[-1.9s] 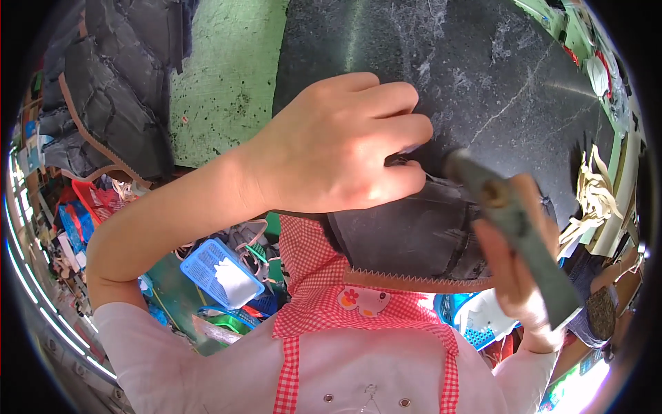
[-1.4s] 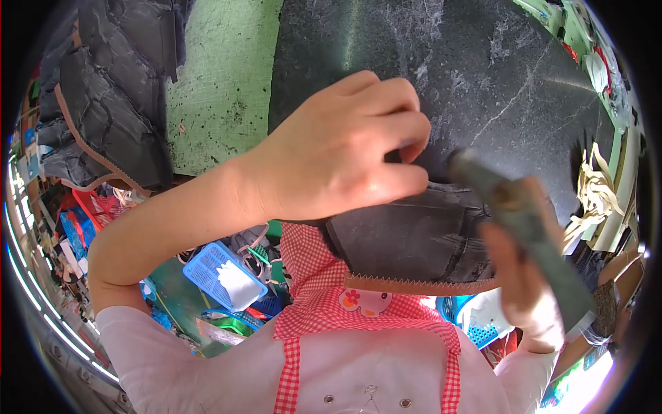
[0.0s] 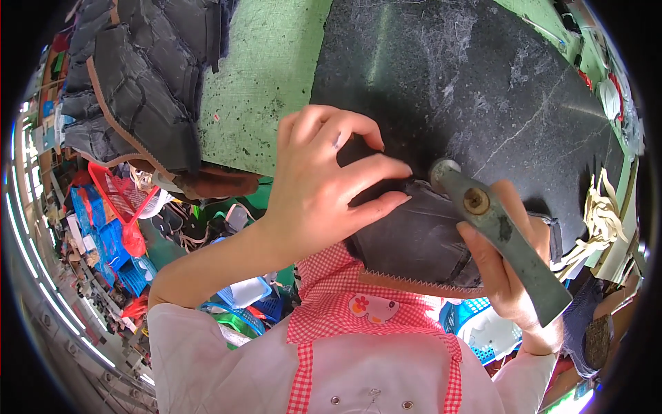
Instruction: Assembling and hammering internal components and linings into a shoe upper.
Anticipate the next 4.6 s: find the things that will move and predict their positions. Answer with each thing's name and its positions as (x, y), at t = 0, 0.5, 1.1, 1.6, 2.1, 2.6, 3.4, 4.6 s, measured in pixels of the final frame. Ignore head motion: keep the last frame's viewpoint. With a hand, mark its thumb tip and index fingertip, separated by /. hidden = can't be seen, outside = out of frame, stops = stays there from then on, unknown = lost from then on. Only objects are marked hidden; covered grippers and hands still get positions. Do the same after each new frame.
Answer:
hammer with wooden handle: (496, 226) (461, 240) hidden (601, 162) (570, 133) (184, 22) (556, 232) (545, 191)
black shoe upper with brown trim: (440, 238) (436, 246) (562, 150) outside outside outside outside hidden
black shoe upper with brown trim: (143, 103) (143, 103) (143, 103) (143, 103) (172, 117) (154, 138) (399, 209) (396, 238)
left hand: (384, 192)/(395, 181) (394, 195)/(395, 197) (501, 93)/(497, 40) (139, 13)/outside (113, 83)/(103, 80) (74, 156)/(67, 155) (468, 145)/(479, 111) (442, 179)/(461, 170)
right hand: (469, 231)/(475, 215) (463, 219)/(463, 214) (629, 224)/(624, 209) (596, 174)/(589, 175) (522, 142)/(516, 147) (186, 41)/(200, 27) (526, 245)/(538, 233) (514, 223)/(509, 196)

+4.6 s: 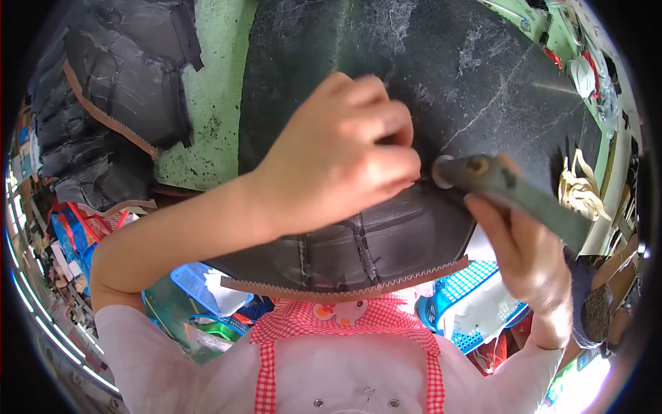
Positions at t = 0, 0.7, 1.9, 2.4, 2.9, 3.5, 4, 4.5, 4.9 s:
hammer with wooden handle: (507, 186) (496, 204) (449, 250) (433, 234) (402, 257) (522, 224) (479, 213) (435, 255) (446, 240)
black shoe upper with brown trim: (352, 243) (355, 253) (347, 257) (342, 255) (341, 261) (394, 246) (389, 251) (375, 258) (377, 255)
left hand: (389, 181)/(408, 172) (377, 207)/(390, 191) (331, 210)/(346, 205) (316, 222)/(328, 213) (320, 221)/(315, 219) (373, 207)/(385, 196) (356, 211)/(361, 205) (335, 217)/(341, 212) (327, 221)/(334, 216)
right hand: (473, 222)/(466, 194) (468, 221)/(468, 200) (420, 246)/(422, 233) (410, 243)/(403, 231) (399, 249)/(404, 233) (485, 229)/(486, 219) (441, 240)/(447, 214) (420, 250)/(424, 233) (414, 252)/(416, 236)

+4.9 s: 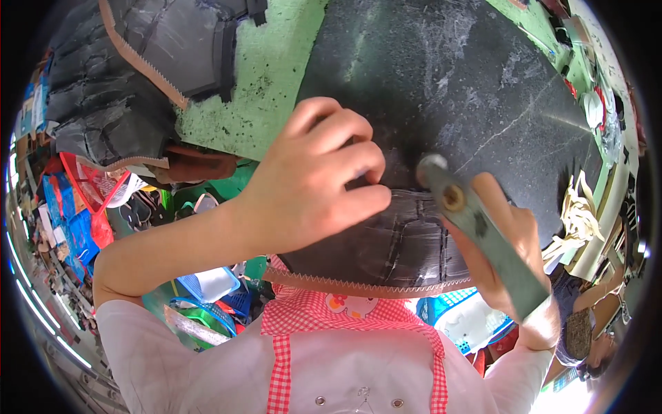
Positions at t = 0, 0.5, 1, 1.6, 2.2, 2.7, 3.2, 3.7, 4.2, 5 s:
hammer with wooden handle: (478, 226) (519, 223) (527, 227) (480, 238) (447, 240) (463, 218) (448, 213) (631, 206) (366, 8) outside
black shoe upper with brown trim: (403, 240) (445, 228) (447, 232) (429, 236) (416, 242) (415, 238) (415, 236) (532, 126) (521, 21) (521, 21)
black shoe upper with brown trim: (171, 47) (171, 47) (171, 47) (171, 47) (171, 47) (171, 47) (171, 47) (171, 47) (170, 35) (260, 195)
left hand: (362, 199)/(376, 193) (423, 180)/(444, 161) (415, 191)/(431, 186) (384, 186)/(399, 176) (359, 180)/(376, 167) (357, 193)/(364, 185) (367, 194)/(365, 186) (513, 65)/(508, 12) (199, 5)/outside (232, 91)/(266, 32)
right hand: (446, 237)/(453, 219) (493, 219)/(498, 186) (482, 218)/(491, 203) (455, 232)/(454, 209) (437, 228)/(438, 211) (437, 220)/(437, 209) (432, 217)/(441, 205) (616, 209)/(616, 187) (353, 35)/(350, 45) outside

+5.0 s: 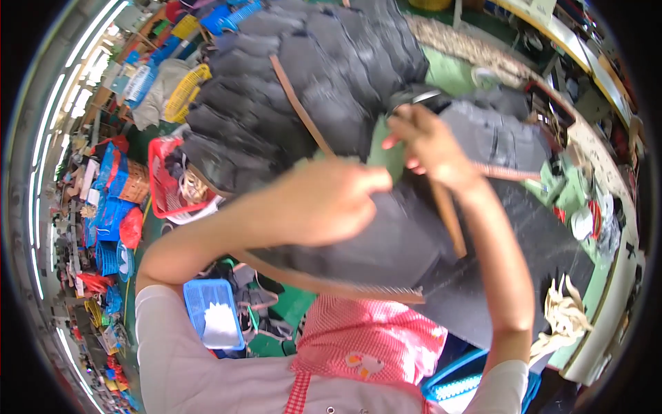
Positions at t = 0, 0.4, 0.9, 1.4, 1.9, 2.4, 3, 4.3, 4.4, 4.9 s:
hammer with wooden handle: (419, 107) (491, 315) (499, 312) (491, 294) (470, 311) (489, 278) (470, 296) (441, 297) (466, 279) (448, 266)
black shoe upper with brown trim: (352, 254) (437, 299) (401, 297) (402, 298) (396, 305) (399, 301) (395, 304) (389, 304) (399, 300) (387, 295)
left hand: (354, 200)/(374, 177) (431, 281)/(458, 259) (443, 273)/(449, 266) (433, 273)/(447, 268) (422, 275)/(437, 269) (417, 276)/(427, 268) (407, 277)/(415, 271) (384, 275)/(395, 271) (385, 274)/(395, 270) (378, 271)/(383, 263)
right hand: (392, 121)/(397, 131) (474, 316)/(484, 309) (479, 316)/(491, 305) (473, 296)/(478, 286) (466, 301)/(469, 292) (470, 290)/(472, 276) (451, 302)/(451, 289) (434, 289)/(436, 282) (435, 288)/(437, 278) (423, 283)/(427, 271)

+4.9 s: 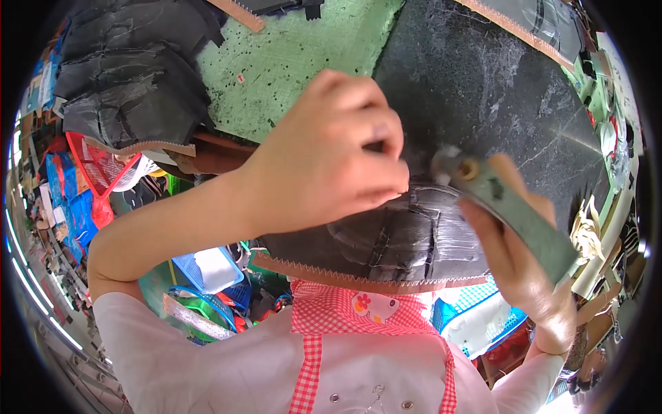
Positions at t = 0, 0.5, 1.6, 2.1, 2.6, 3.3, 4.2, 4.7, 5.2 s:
hammer with wooden handle: (501, 197) (471, 222) (608, 239) (535, 244) (510, 248) (525, 225) (499, 232) (518, 202) hidden
black shoe upper with brown trim: (403, 236) (393, 238) (426, 247) (472, 232) (467, 235) (466, 233) (463, 233) (469, 229) (536, 4)
black shoe upper with brown trim: (264, 7) (264, 7) (264, 7) (264, 7) (264, 7) (264, 7) (264, 7) (264, 7) outside
left hand: (383, 194)/(392, 186) (369, 184)/(378, 175) (399, 222)/(398, 232) (451, 198)/(469, 182) (441, 196)/(462, 186) (416, 196)/(436, 186) (419, 200)/(426, 196) (427, 163)/(443, 152) outside
right hand: (461, 219)/(468, 201) (449, 220)/(456, 211) (574, 271)/(582, 229) (508, 248)/(509, 218) (500, 238)/(510, 216) (488, 229)/(492, 211) (490, 223)/(497, 210) (502, 209)/(526, 187) unknown

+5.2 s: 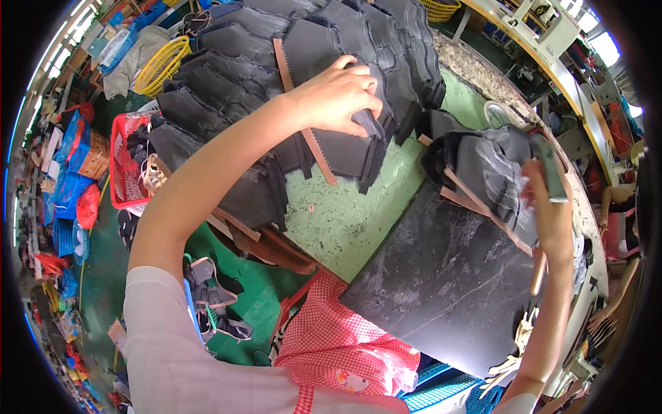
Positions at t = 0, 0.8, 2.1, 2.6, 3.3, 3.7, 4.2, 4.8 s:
hammer with wooden handle: (548, 171) (509, 297) (466, 329) (476, 326) (449, 333) (494, 324) (489, 335) (466, 331)
black shoe upper with brown trim: (494, 186) (507, 227) stops
black shoe upper with brown trim: (331, 114) (402, 330) (393, 333) (395, 338) (383, 335) (403, 332) (420, 332) (417, 331)
left hand: (359, 132)/(367, 114) (426, 318)/(438, 297) (411, 309)/(422, 304) (404, 319)/(413, 313) (385, 318)/(394, 313) (418, 307)/(425, 303) (425, 304)/(435, 304) (416, 306)/(428, 299)
right hand: (523, 167)/(523, 156) (475, 295)/(482, 287) (448, 333)/(456, 323) (452, 328)/(456, 321) (430, 342)/(435, 330) (466, 331)/(470, 326) (465, 332)/(468, 320) (452, 332)/(454, 317)

